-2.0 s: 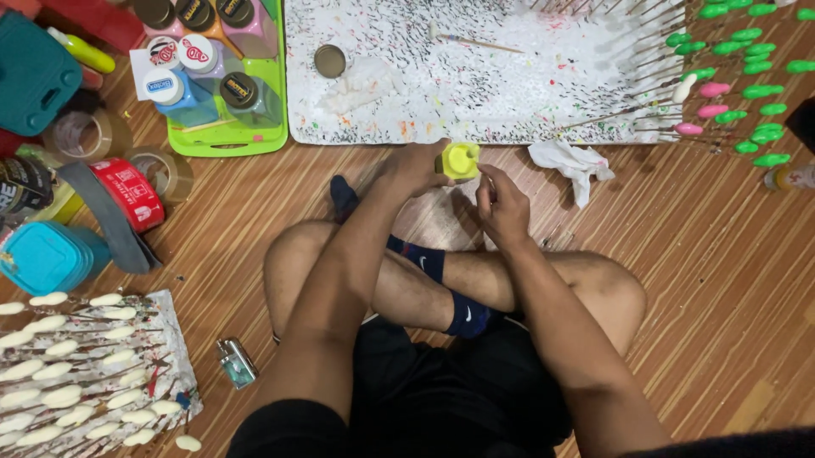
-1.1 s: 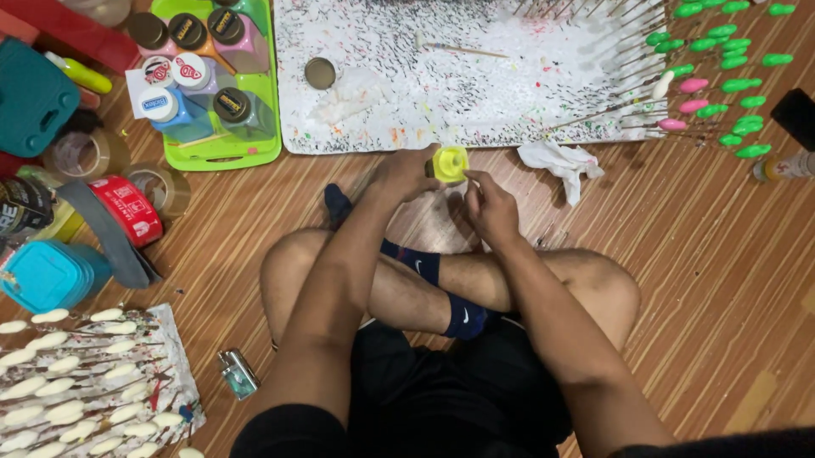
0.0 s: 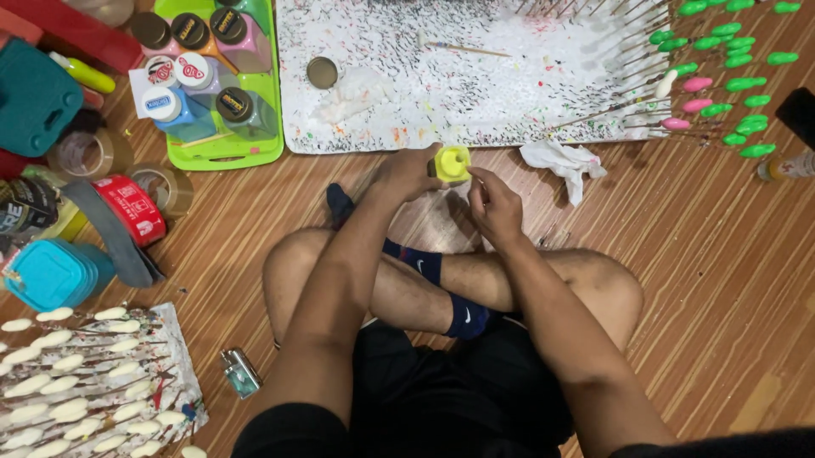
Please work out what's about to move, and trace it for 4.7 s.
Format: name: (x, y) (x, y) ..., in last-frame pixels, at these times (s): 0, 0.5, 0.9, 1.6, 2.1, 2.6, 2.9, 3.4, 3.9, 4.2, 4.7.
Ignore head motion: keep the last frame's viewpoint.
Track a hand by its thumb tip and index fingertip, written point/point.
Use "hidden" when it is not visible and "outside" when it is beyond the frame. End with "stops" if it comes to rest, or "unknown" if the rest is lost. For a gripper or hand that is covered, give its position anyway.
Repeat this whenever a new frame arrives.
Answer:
thin stick with oval bulb tip: (474, 177) (477, 173) (477, 172) (472, 174) (480, 166) (494, 155) (512, 155) (507, 186) (505, 187) (496, 159) (493, 161)
left hand: (444, 188)/(439, 147) (443, 186)/(438, 145) (442, 185)/(439, 145) (441, 183)/(439, 144) (439, 190)/(422, 148) (497, 200)/(489, 156) (485, 183)/(478, 150) (500, 176)/(501, 175) (498, 175)/(496, 172) (492, 165)/(489, 154) (492, 165)/(486, 153)
right hand: (476, 183)/(469, 171) (480, 181)/(473, 168) (479, 181)/(471, 168) (475, 184)/(469, 172) (484, 180)/(480, 162) (496, 162)/(493, 147) (508, 174)/(511, 154) (497, 174)/(513, 156) (497, 173)/(506, 158) (479, 177)/(479, 176) (482, 180)/(478, 177)

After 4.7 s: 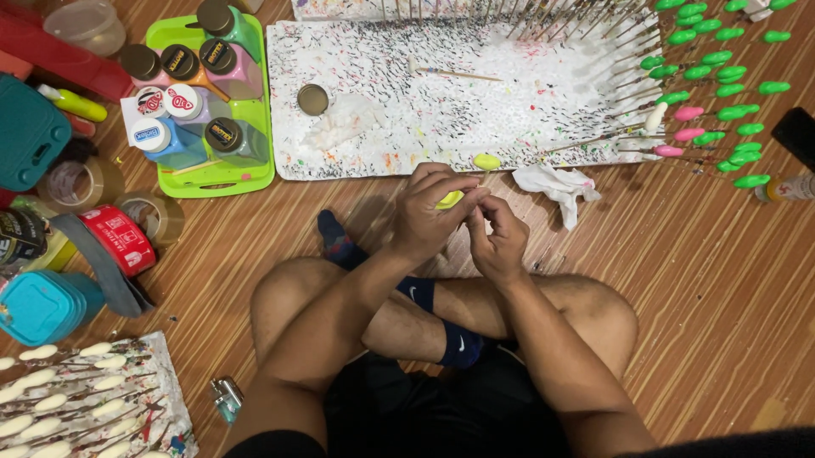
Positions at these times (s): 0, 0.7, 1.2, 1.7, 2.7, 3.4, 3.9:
thin stick with oval bulb tip: (483, 187) (494, 201) (495, 200) (482, 182) (501, 26) (520, 11) (519, 9)
left hand: (481, 192)/(475, 180) (482, 193)/(484, 192) (484, 194)/(485, 189) (480, 188)/(477, 177) (493, 41)/(498, 33) (509, 31)/(513, 16) (509, 28)/(512, 18)
right hand: (473, 205)/(469, 202) (484, 192)/(485, 191) (485, 192)/(485, 190) (473, 203)/(468, 198) (495, 136)/(505, 117) (495, 143)/(505, 129) (494, 145)/(503, 132)

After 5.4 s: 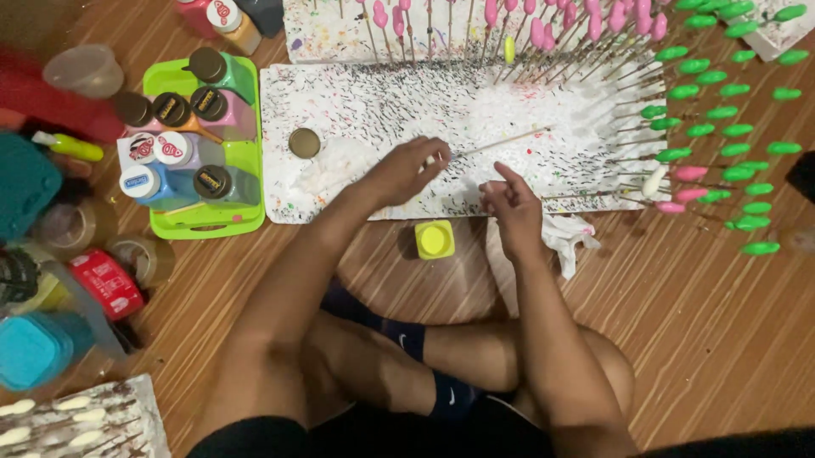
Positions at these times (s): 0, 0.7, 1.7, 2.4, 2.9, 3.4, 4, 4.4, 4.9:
thin stick with oval bulb tip: (484, 148) (473, 233) (452, 247) (458, 248) (457, 251) (476, 268) (453, 264) stops
left hand: (442, 163)/(451, 157) (439, 268)/(431, 222) (378, 218)/(382, 231) (361, 222)/(373, 207) (432, 267)/(442, 266) (450, 257)/(459, 255) (452, 261)/(457, 254) (415, 293)/(412, 291) (421, 265)/(413, 223)
right hand: (490, 187)/(498, 166) (516, 227)/(509, 226) (458, 244)/(453, 245) (446, 243)/(444, 245) (467, 247)/(456, 250) (487, 264)/(482, 265) (457, 276)/(447, 257) stops

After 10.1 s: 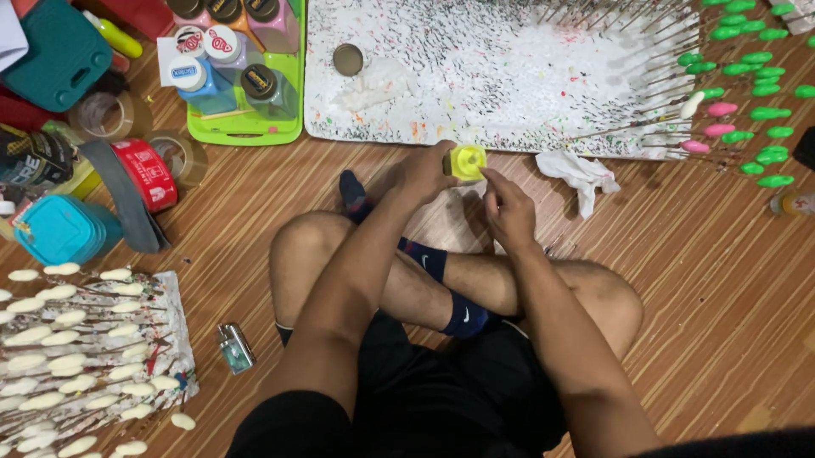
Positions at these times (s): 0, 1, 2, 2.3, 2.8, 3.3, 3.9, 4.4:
thin stick with oval bulb tip: (486, 178) (498, 174) (513, 152) (522, 161) (520, 46) outside stops
left hand: (455, 186)/(452, 149) (456, 191)/(449, 185) (518, 167)/(519, 153) (519, 159)/(521, 156) (517, 58)/(519, 55) outside stops
right hand: (491, 188)/(483, 170) (499, 187)/(493, 166) (511, 166)/(516, 147) (521, 158)/(520, 148) (534, 113)/(551, 97) stops

